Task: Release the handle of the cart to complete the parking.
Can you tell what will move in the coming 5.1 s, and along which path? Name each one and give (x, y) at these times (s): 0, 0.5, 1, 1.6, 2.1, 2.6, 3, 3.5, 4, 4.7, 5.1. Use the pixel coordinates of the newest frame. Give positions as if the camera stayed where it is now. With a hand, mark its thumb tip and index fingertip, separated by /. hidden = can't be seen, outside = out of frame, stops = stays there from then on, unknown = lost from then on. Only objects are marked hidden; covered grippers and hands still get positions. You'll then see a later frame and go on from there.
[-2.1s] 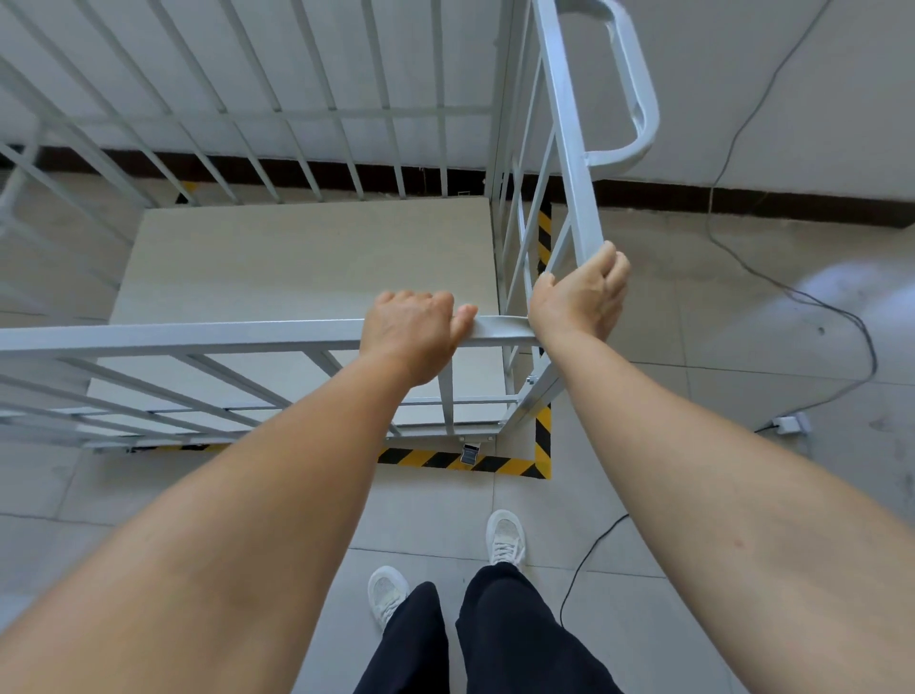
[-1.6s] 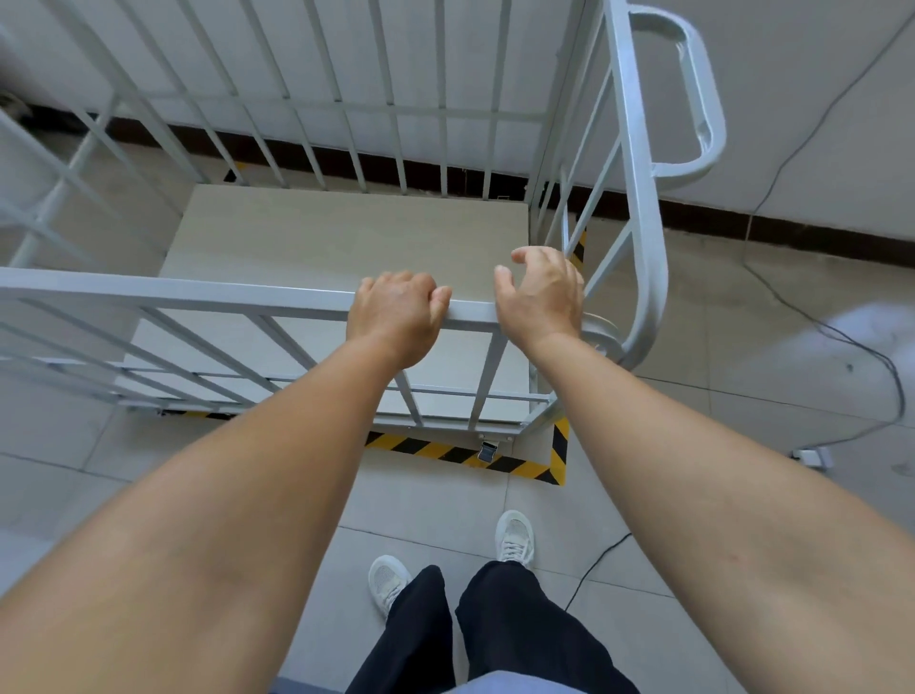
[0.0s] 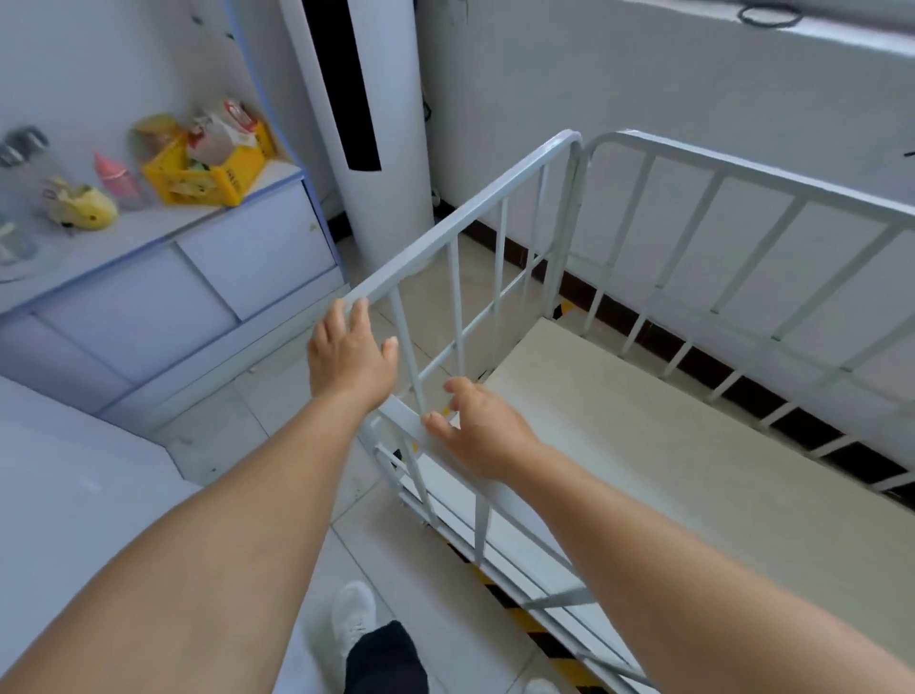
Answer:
white metal cage cart: (658, 415) (552, 350) (545, 335) (561, 303) (549, 297) (586, 322) (631, 360) (826, 480) outside outside outside
left hand: (386, 333)/(357, 297) (401, 275)/(406, 246) (402, 265)/(408, 239) (426, 217)/(431, 197) (422, 219)/(422, 196) (470, 265)/(472, 258) (611, 384)/(620, 379) outside outside outside outside
right hand: (426, 409)/(445, 380) (337, 382)/(364, 388) (346, 374)/(362, 379) (367, 300)/(388, 313) (370, 290)/(390, 301) (469, 309)/(468, 334) (617, 401)/(609, 415) outside outside outside outside

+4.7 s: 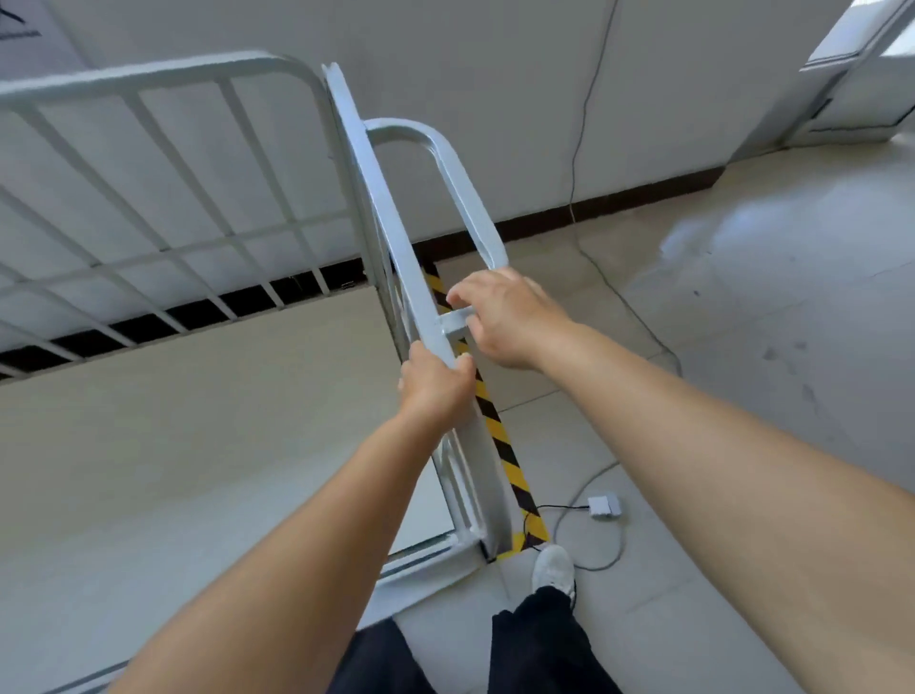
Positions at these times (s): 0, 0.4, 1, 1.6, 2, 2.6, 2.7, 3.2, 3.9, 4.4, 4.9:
white metal cage cart: (214, 379) (320, 352) (309, 278) (346, 251) (406, 207) (497, 183) (508, 185) (524, 227) (526, 218) (509, 171) (500, 179)
left hand: (470, 351)/(439, 348) (456, 345)/(441, 347) (475, 341)/(397, 285) (477, 239)/(464, 249) (476, 243)/(474, 259) (553, 217)/(559, 232) (563, 217)/(566, 231) (579, 213)/(585, 216) (578, 221)/(582, 225) (573, 212)/(572, 230) (573, 218)/(571, 232)
right hand: (470, 310)/(449, 296) (532, 274)/(492, 256) (475, 233)/(461, 237) (470, 211)/(454, 211) (456, 187)/(453, 188) (532, 169)/(534, 163) (539, 169)/(540, 162) (540, 169)/(549, 160) (544, 172)/(554, 163) (546, 165)/(536, 168) (542, 165)/(537, 175)

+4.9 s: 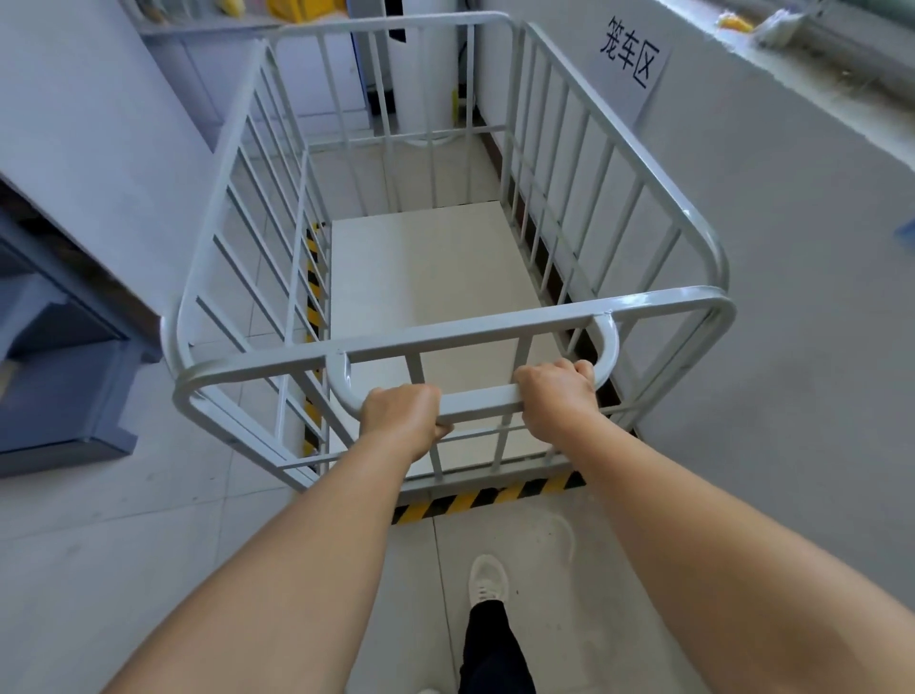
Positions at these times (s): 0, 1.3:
white metal cage cart: (426, 279) (460, 349)
left hand: (447, 415)/(429, 410) (416, 452)/(373, 409)
right hand: (534, 400)/(520, 393) (561, 412)/(584, 362)

